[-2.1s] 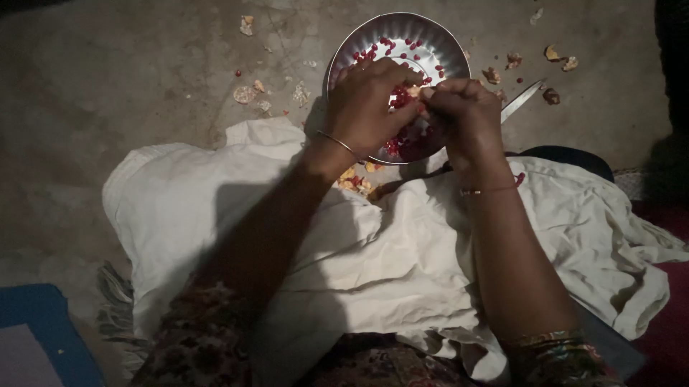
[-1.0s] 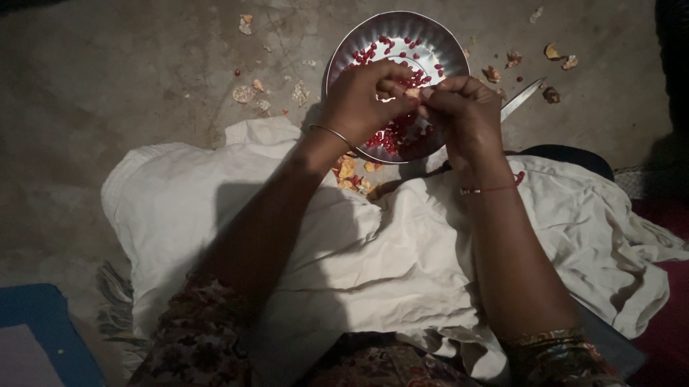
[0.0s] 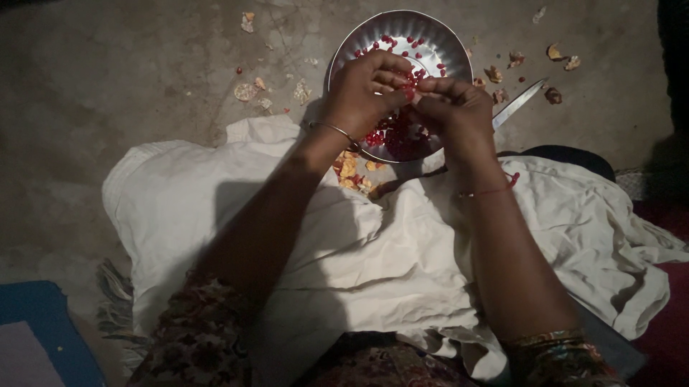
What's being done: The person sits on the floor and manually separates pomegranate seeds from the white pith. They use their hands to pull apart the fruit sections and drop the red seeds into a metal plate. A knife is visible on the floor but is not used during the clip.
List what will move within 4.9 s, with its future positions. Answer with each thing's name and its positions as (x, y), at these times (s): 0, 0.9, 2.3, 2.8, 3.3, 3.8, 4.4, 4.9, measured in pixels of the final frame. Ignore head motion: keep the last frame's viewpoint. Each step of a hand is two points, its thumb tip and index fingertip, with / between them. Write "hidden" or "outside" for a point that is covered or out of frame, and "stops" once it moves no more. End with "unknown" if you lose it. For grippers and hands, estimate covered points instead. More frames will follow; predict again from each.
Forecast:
pomegranate section with pale pith: (412, 89) (414, 88) (413, 88) (415, 87) (437, 86) (600, 47) stops
left hand: (410, 95)/(408, 68) (409, 83)/(406, 66) (409, 85)/(408, 73) (404, 70)/(407, 77) (395, 60)/(398, 67) (354, 86)/(367, 60) (398, 136)/(408, 127) (371, 113)/(388, 85)
right hand: (419, 96)/(422, 86) (415, 94)/(424, 85) (416, 96)/(425, 80) (421, 92)/(433, 75) (459, 87)/(450, 68) (608, 75)/(595, 66) (571, 63)/(560, 52) (523, 60)/(518, 52)

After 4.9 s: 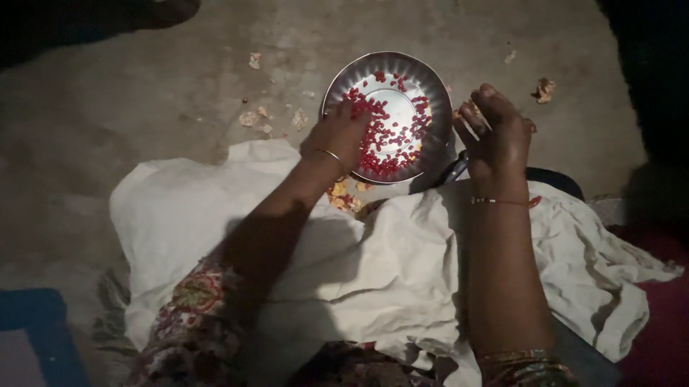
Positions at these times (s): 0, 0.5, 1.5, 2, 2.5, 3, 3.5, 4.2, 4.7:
black-handled knife: (458, 164) (458, 164) (458, 164) (458, 164) (458, 164) (488, 127) (449, 124) (448, 120) (455, 119)
left hand: (353, 139)/(369, 114) (359, 117)/(373, 104) (358, 164)/(372, 147) (358, 133)/(384, 108) (358, 123)/(371, 122) (367, 134)/(372, 135) (380, 138)/(376, 132) (377, 132)/(375, 127) (358, 122)/(369, 120)
right hand: (487, 94)/(484, 87) (481, 100)/(480, 93) (504, 97)/(496, 91) (563, 110)/(554, 102) (555, 105)/(546, 98) (468, 137)/(505, 127) (433, 123)/(435, 111) (429, 125)/(430, 109) (434, 119)/(438, 104)

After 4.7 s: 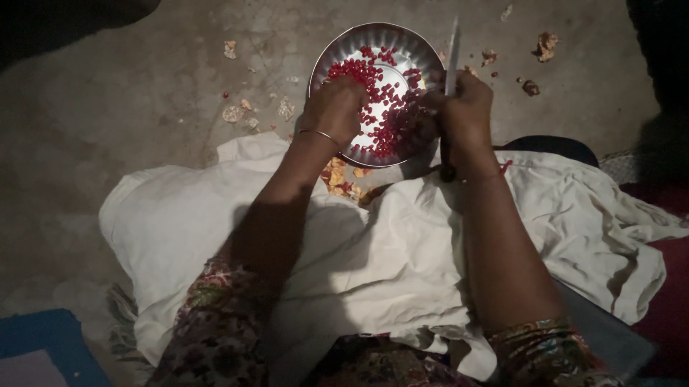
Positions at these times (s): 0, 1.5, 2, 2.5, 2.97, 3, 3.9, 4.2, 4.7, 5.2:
black-handled knife: (449, 97) (421, 75) (482, 74) (484, 84) (483, 83) (482, 83) (449, 88) (450, 90) (447, 86) (421, 92)
small pomegranate seed cluster: hidden hidden hidden hidden hidden hidden (410, 94) (404, 87) (398, 69) (391, 78)
left hand: (350, 108)/(361, 104) (393, 100)/(398, 78) (346, 90)/(355, 84) (357, 111)/(367, 111) (380, 105)/(375, 101) (383, 103)/(378, 99) (406, 91)/(408, 86) (396, 83)/(402, 77) (385, 69)/(397, 64) (380, 72)/(395, 63)
right hand: (428, 97)/(431, 81) (413, 82)/(406, 93) (462, 83)/(461, 68) (460, 76)/(461, 76) (458, 77)/(459, 72) (456, 78)/(457, 74) (411, 89)/(417, 81) (405, 95)/(413, 82) (433, 77)/(432, 70) (391, 95)/(402, 104)

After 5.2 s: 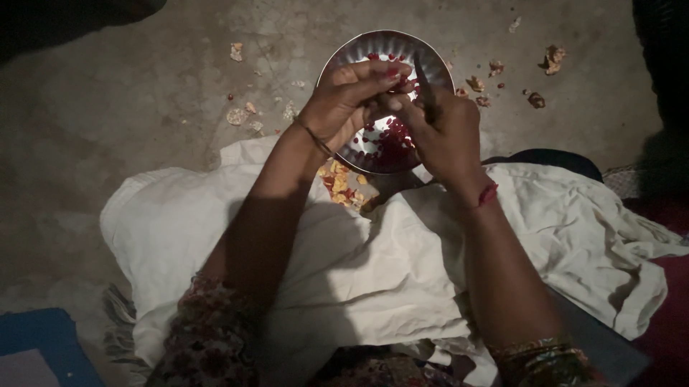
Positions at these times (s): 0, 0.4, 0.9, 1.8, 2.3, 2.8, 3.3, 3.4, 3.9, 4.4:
black-handled knife: (428, 99) (409, 93) (407, 94) (410, 85) (410, 90) stops
left hand: (388, 77)/(403, 69) (383, 85)/(392, 77) (382, 93)/(391, 87) (378, 82)/(391, 72) (385, 87)/(393, 78) (386, 87)/(395, 78) (388, 88)/(397, 79) stops
right hand: (399, 101)/(409, 109) (383, 101)/(409, 120) (381, 104)/(405, 121) (395, 93)/(414, 96) (395, 95)/(416, 106) (394, 95)/(415, 104) (396, 95)/(422, 114) (396, 95)/(420, 108) (397, 93)/(420, 108) (403, 93)/(419, 109)

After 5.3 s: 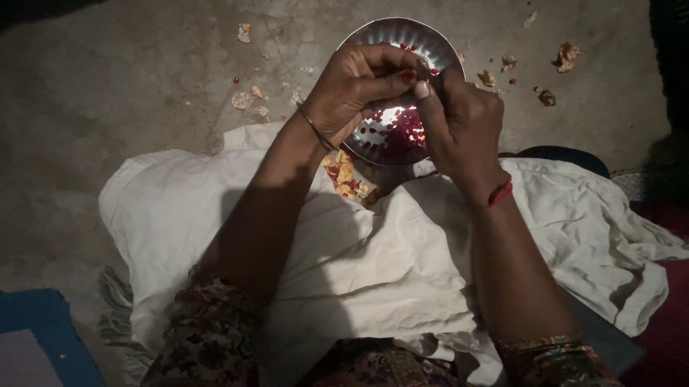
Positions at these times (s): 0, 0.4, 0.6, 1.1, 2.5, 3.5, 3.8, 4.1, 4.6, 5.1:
black-handled knife: (433, 82) (534, 66) (592, 57) (645, 42) (522, 47) (507, 52) (504, 50) (501, 48) (463, 86) (457, 80)
small pomegranate seed cluster: hidden hidden hidden hidden hidden hidden hidden hidden (409, 62) (422, 71)
left hand: (408, 79)/(418, 66) (401, 73)/(409, 56) (376, 64)/(383, 50) (342, 93)/(351, 77) (354, 72)/(356, 63) (352, 63)/(362, 57) (351, 78)/(360, 74) (352, 82)/(346, 71) (406, 66)/(407, 57) (415, 74)/(418, 58)
right hand: (420, 83)/(433, 102) (464, 76)/(466, 85) (654, 32)/(593, 61) (613, 36)/(641, 19) (499, 45)/(498, 52) (487, 53)/(486, 60) (484, 53)/(483, 62) (483, 51)/(481, 60) (430, 68)/(430, 68) (434, 63)/(426, 79)

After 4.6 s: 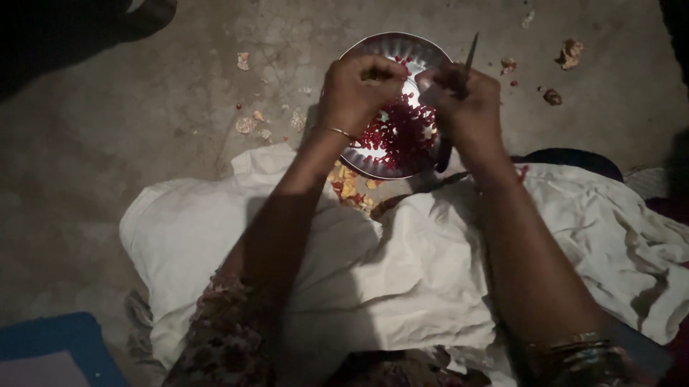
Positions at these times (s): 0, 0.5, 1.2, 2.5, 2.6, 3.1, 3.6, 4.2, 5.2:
black-handled knife: (458, 97) (450, 92) (425, 86) (450, 114) (458, 116) (510, 83) (565, 47) (528, 48) (464, 61)
small pomegranate seed cluster: (404, 77) (416, 85) (403, 91) (395, 98) (392, 95) hidden hidden hidden hidden
left hand: (401, 81)/(402, 73) (410, 89)/(412, 74) (397, 93)/(404, 78) (395, 99)/(404, 83) (387, 98)/(396, 84) (347, 88)/(353, 83) (364, 126)/(367, 125) (340, 133)/(343, 131) (349, 134)/(351, 129)
right hand: (423, 82)/(424, 82) (426, 78)/(420, 93) (411, 89)/(428, 101) (392, 115)/(400, 111) (405, 107)/(415, 107) (567, 73)/(569, 55) (551, 51)/(547, 45) (511, 59)/(511, 60) (467, 61)/(477, 66)

